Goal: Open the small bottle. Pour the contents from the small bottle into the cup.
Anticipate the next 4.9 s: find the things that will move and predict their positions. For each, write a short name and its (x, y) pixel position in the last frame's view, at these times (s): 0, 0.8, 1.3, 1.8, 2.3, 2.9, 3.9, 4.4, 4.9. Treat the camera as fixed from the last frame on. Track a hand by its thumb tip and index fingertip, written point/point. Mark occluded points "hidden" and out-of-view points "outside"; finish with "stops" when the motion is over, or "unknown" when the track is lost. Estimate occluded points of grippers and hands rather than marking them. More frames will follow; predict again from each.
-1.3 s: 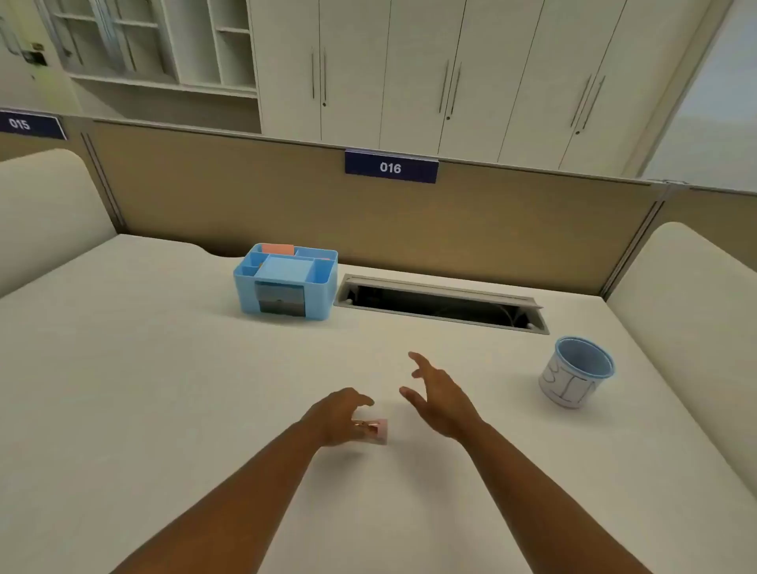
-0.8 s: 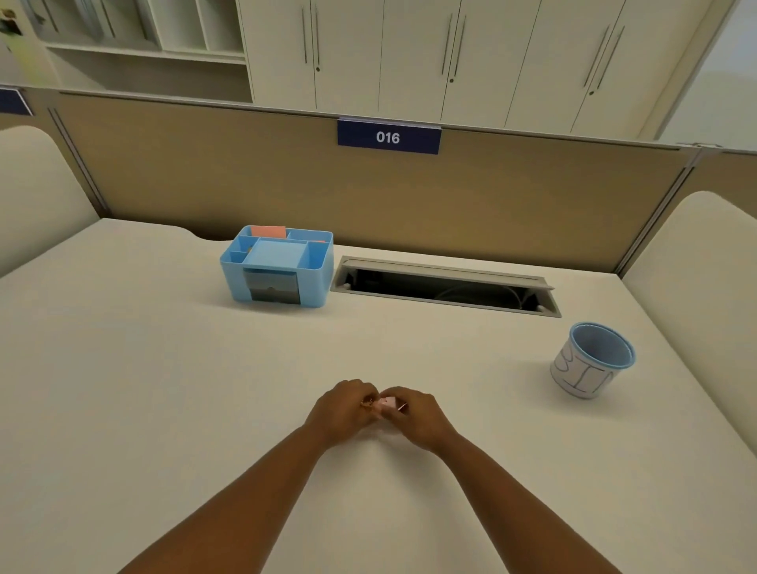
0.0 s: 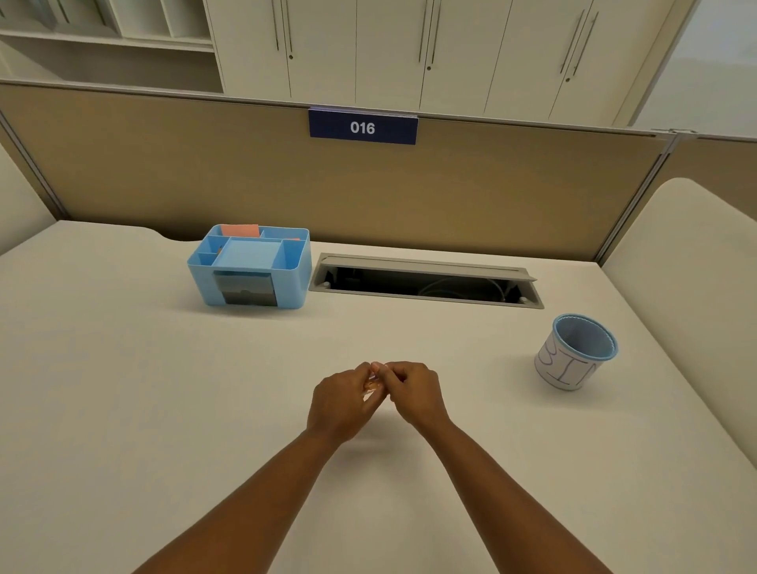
small clear bottle: (370, 388) (350, 366) (345, 362) (390, 351) (509, 331) (611, 342) (611, 332) (606, 327) (527, 315)
pink bottle cap: hidden (406, 376) (390, 399) (392, 401) (392, 401) (392, 401) (392, 401) (392, 401) hidden
left hand: (383, 373)/(377, 365) (362, 370)/(358, 367) (363, 366)/(352, 365) (407, 353)/(394, 348) (478, 351)/(463, 330) (475, 412)/(450, 359) (474, 412)/(451, 359) (475, 412)/(451, 359) (502, 351)/(490, 324)
right hand: (376, 360)/(372, 382) (393, 380)/(401, 372) (381, 398)/(390, 396) (418, 367)/(410, 365) (527, 349)/(521, 340) (620, 342)/(638, 346) (598, 328)/(616, 314) (615, 329)/(627, 316) (542, 329)/(537, 328)

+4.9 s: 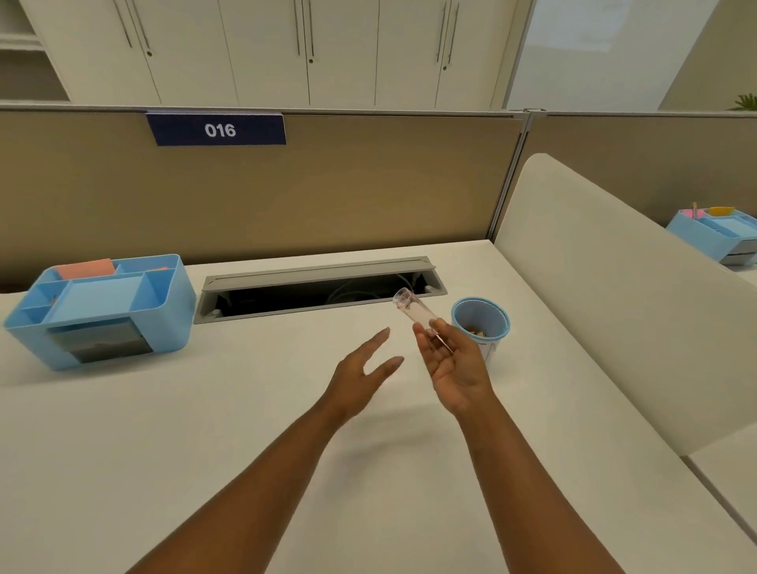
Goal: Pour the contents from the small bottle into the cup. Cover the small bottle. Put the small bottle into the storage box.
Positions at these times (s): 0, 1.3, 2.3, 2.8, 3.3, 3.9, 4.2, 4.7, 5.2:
small clear bottle: (418, 312) (279, 343) (302, 349) (302, 349) (295, 358) (299, 370) (298, 373) (245, 370) (152, 313)
pink bottle cap: hidden (332, 342) (338, 333) (331, 338) (320, 352) (320, 356) (318, 361) (275, 360) (181, 309)
left hand: (401, 354)/(388, 326) (289, 354)/(279, 340) (307, 364)/(301, 340) (305, 365)/(299, 340) (307, 368)/(301, 344) (308, 375)/(313, 355) (308, 378)/(311, 360) (228, 377)/(211, 337) (77, 363)/(43, 308)
right hand: (434, 324)/(429, 323) (321, 345)/(325, 336) (328, 338)/(327, 314) (324, 346)/(322, 320) (311, 358)/(314, 334) (316, 368)/(310, 345) (313, 370)/(310, 349) (264, 367)/(260, 350) (174, 308)/(182, 293)

